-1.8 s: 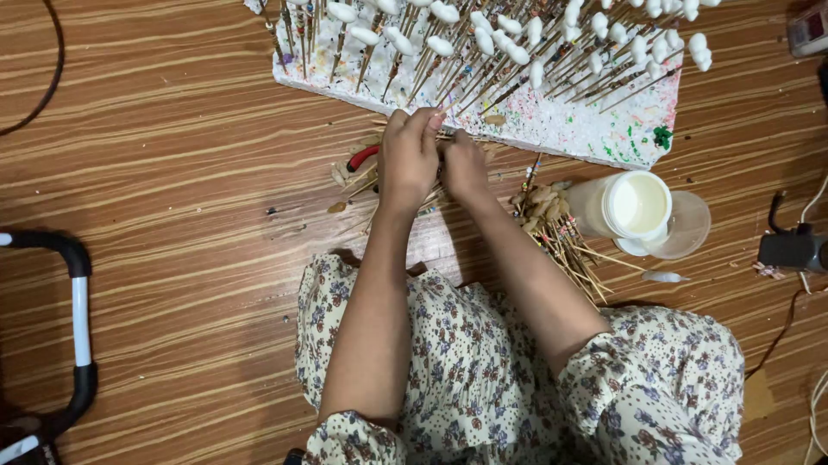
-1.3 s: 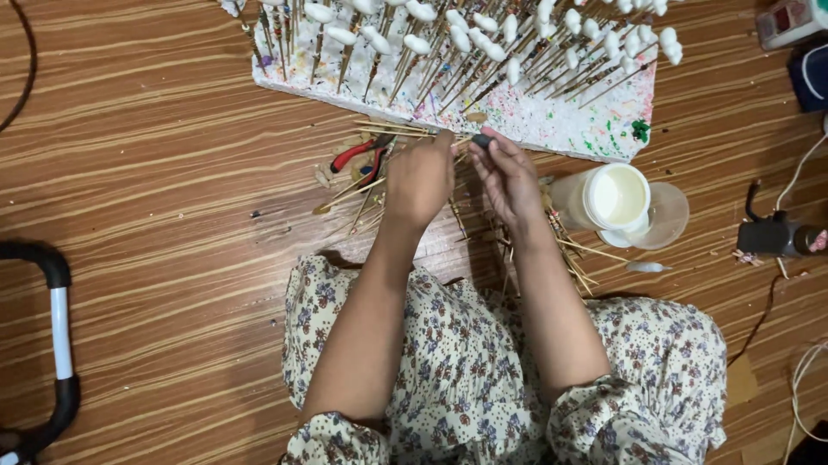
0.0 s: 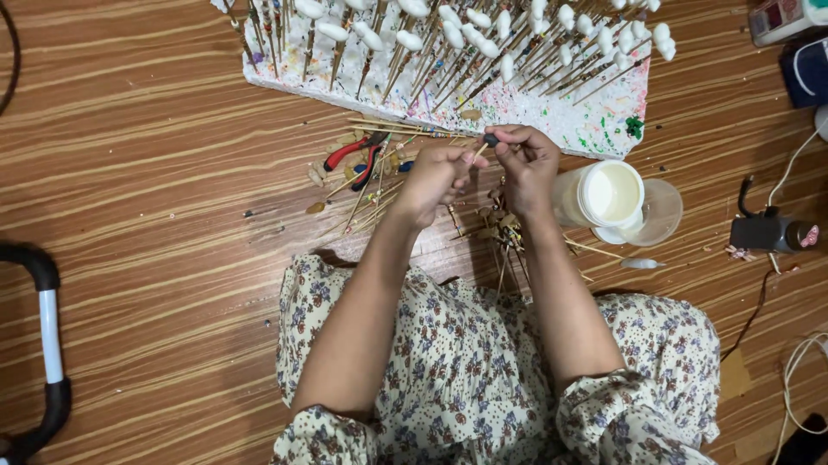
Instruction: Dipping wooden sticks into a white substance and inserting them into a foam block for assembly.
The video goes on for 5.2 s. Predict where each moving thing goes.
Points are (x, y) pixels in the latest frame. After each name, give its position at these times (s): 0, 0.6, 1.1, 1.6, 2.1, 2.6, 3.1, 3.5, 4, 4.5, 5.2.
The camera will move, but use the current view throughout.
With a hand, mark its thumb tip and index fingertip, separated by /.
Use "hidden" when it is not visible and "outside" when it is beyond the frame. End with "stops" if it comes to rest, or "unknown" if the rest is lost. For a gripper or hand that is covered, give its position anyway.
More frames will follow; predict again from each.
dark gray oval bead: (490, 139) (491, 144) (508, 134) (462, 149) (445, 147) hidden hidden hidden hidden hidden hidden
blue oval bead: (405, 167) (405, 167) (405, 167) (405, 167) (405, 167) (407, 166) (410, 166) (449, 135) (465, 133) (484, 138) (505, 130)
beaded wooden stick: (463, 169) (459, 169) (459, 151) (429, 162) (387, 165) (343, 168) (339, 169) (379, 171) (389, 171) (436, 174) (453, 153)
left hand: (467, 154)/(478, 163) (463, 159)/(471, 163) (463, 153)/(465, 156) (433, 161)/(424, 165) (395, 167)/(388, 167) (388, 149)/(380, 153) (387, 149)/(375, 155) (422, 160)/(421, 161) (436, 156)/(433, 153) (458, 158)/(469, 171) (476, 156)/(470, 142)
right hand: (497, 139)/(503, 139) (491, 147)/(494, 134) (506, 140)/(512, 123) (466, 163)/(467, 139) (446, 156)/(445, 144) (407, 176)/(406, 161) (407, 175)/(406, 165) (454, 145)/(452, 128) (464, 143)/(470, 128) (480, 143)/(486, 134) (498, 143)/(505, 127)

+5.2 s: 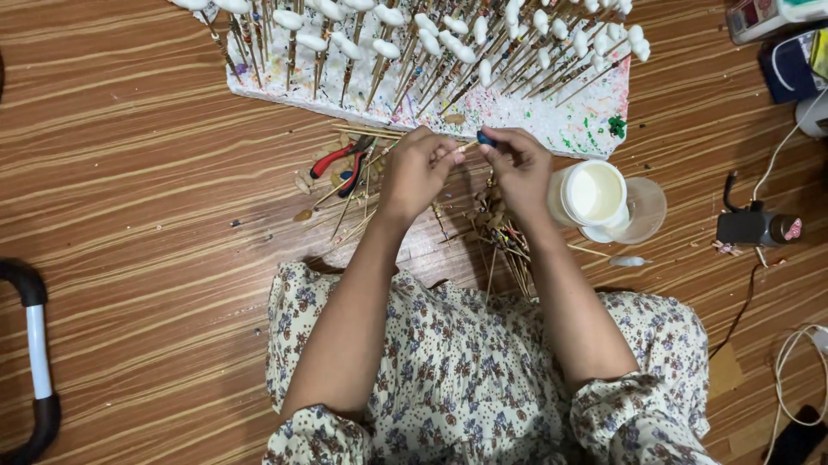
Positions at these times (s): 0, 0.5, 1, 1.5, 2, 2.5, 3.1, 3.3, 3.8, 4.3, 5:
dark gray oval bead: hidden (392, 170) (392, 170) (392, 170) (391, 177) (452, 165) (474, 174) (481, 167) (503, 158) (499, 159) (476, 164)
blue oval bead: (484, 137) (535, 151) (532, 176) (530, 198) (528, 216) stops
beaded wooden stick: (436, 160) (548, 202) hidden hidden hidden hidden hidden hidden hidden hidden hidden
thin wooden stick: hidden hidden hidden hidden hidden hidden hidden (425, 185) (422, 179) (416, 189) (401, 183)
left hand: (458, 162)/(452, 150) (452, 177)/(456, 172) (433, 176)/(433, 173) (380, 163)/(382, 165) (372, 172)/(363, 178) (408, 183)/(407, 183) (424, 179)/(424, 176) (454, 172)/(454, 166) (470, 167)/(467, 164) (468, 174)/(468, 173) (440, 175)/(445, 176)
right hand: (479, 150)/(484, 134) (536, 159)/(525, 150) (549, 211)/(530, 192) (488, 201)/(484, 195) (384, 185)/(387, 175) (459, 168)/(456, 160) (479, 173)/(474, 161) (488, 167)/(482, 153) (502, 158)/(499, 140) (499, 164)/(495, 146) (479, 168)/(475, 152)

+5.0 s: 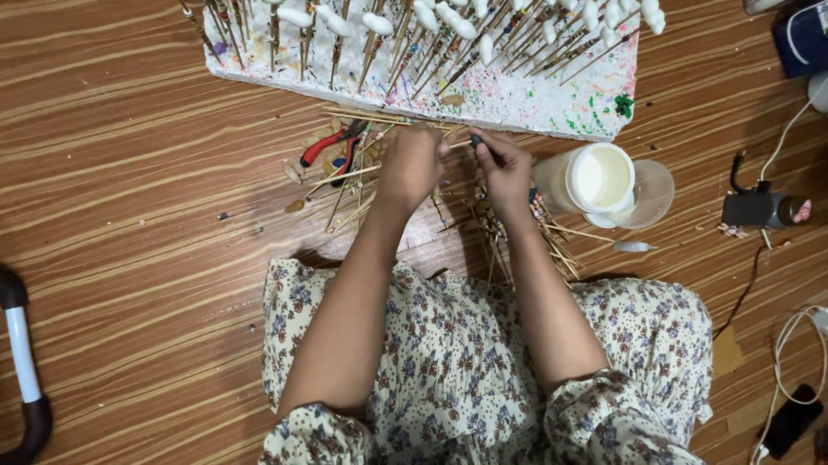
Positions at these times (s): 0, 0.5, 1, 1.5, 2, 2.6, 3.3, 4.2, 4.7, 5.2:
dark gray oval bead: (475, 141) (467, 140) (415, 150) hidden hidden hidden hidden hidden hidden hidden
thin wooden stick: (395, 163) (338, 176) (330, 182) (344, 171) (350, 165) (382, 157) (426, 165) (425, 174) (337, 160) (317, 177)
tan oval bead: hidden hidden hidden hidden (417, 140) (468, 139) (485, 136) (478, 141) (443, 131) (448, 134)
left hand: (436, 153)/(441, 155) (387, 148)/(391, 150) (365, 146)/(356, 149) (374, 143)/(364, 146) (394, 144)/(397, 149) (429, 149)/(429, 151) (454, 156)/(461, 160) (456, 157)/(467, 168) (388, 143)/(391, 139) (353, 137)/(358, 141)
right hand: (477, 146)/(473, 129) (467, 147)/(466, 135) (418, 161)/(417, 146) (384, 161)/(385, 152) (417, 143)/(421, 129) (478, 133)/(469, 125) (494, 134)/(479, 124) (473, 142)/(466, 125) (439, 144)/(441, 132) (367, 167)/(372, 160)

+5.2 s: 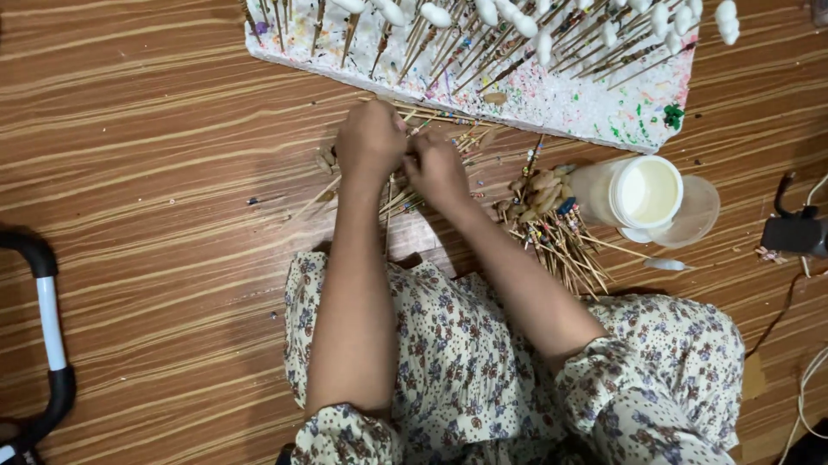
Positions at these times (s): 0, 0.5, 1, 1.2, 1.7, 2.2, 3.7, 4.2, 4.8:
thin wooden stick: (356, 167) (360, 168) (404, 160) (418, 163) (457, 179) (476, 156) hidden hidden hidden
tan oval bead: (497, 134) (503, 137) (509, 140) (519, 143) (525, 141) (532, 139) (611, 192) hidden hidden
left hand: (397, 128)/(401, 133) (409, 131)/(408, 133) (475, 146)/(467, 150) (493, 151)/(487, 150) (505, 161)/(498, 160) (499, 159)/(501, 150) (458, 158)/(458, 157) (402, 167)/(409, 164) (381, 147)/(379, 147)
right hand: (404, 160)/(409, 153) (416, 166)/(420, 159) (500, 145)/(506, 129) (510, 145)/(513, 130) (515, 154)/(510, 144) (536, 144)/(529, 132) (602, 190)/(606, 181) (546, 202)/(541, 195) (433, 148)/(427, 139)

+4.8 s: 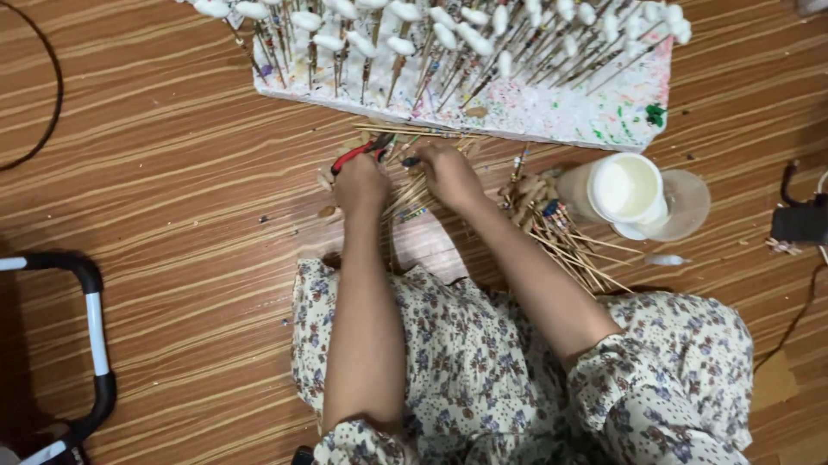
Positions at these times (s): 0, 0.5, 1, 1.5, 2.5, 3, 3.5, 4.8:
wooden stick with green and white beads: hidden hidden (427, 160) (459, 164) (479, 163) (415, 140) (420, 178) (431, 178)
left hand: (376, 172)/(376, 173) (376, 161)/(377, 167) (409, 166)/(414, 167) (418, 172)/(428, 165) (419, 140)/(420, 146) (377, 131)/(389, 126) (448, 163)/(451, 154) (468, 161)/(466, 156)
right hand: (423, 168)/(417, 161) (416, 175)/(407, 166) (435, 167)/(431, 156) (451, 170)/(449, 158) (461, 155)/(459, 147) (489, 157)/(496, 148) (485, 154)/(485, 139) (479, 157)/(479, 141)

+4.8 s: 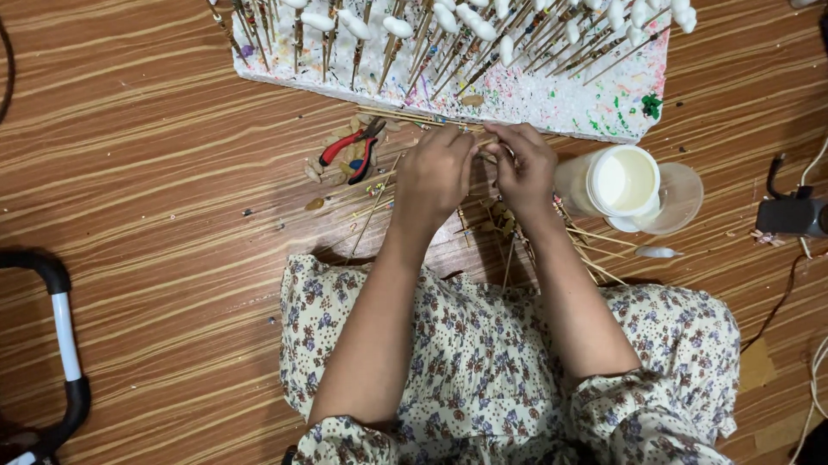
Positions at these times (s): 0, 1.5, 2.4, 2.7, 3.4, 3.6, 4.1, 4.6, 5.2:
dark gray oval bead: (415, 160) (415, 160) (415, 160) (415, 160) (415, 160) (407, 158) (410, 149) stops
wooden stick with green and white beads: (433, 165) (444, 159) (459, 167) (445, 156) (337, 172) (342, 178) (348, 178) (402, 175) (411, 181)
tan oval bead: (490, 139) (522, 142) (533, 141) (529, 146) (445, 155) (407, 169) (406, 165) (465, 143) (472, 142)
left hand: (474, 148)/(472, 143) (463, 157)/(457, 160) (467, 172)/(471, 169) (463, 155)/(458, 161) (367, 160)/(371, 153) (369, 160)/(375, 152) (377, 152)/(380, 152) (428, 161)/(429, 163) (450, 180)/(447, 173)
right hand: (485, 143)/(486, 125) (519, 144)/(523, 129) (541, 152)/(544, 131) (531, 150)/(530, 142) (447, 162)/(447, 149) (414, 176)/(418, 169) (410, 177)/(415, 168) (453, 150)/(469, 129) (458, 152)/(468, 131)

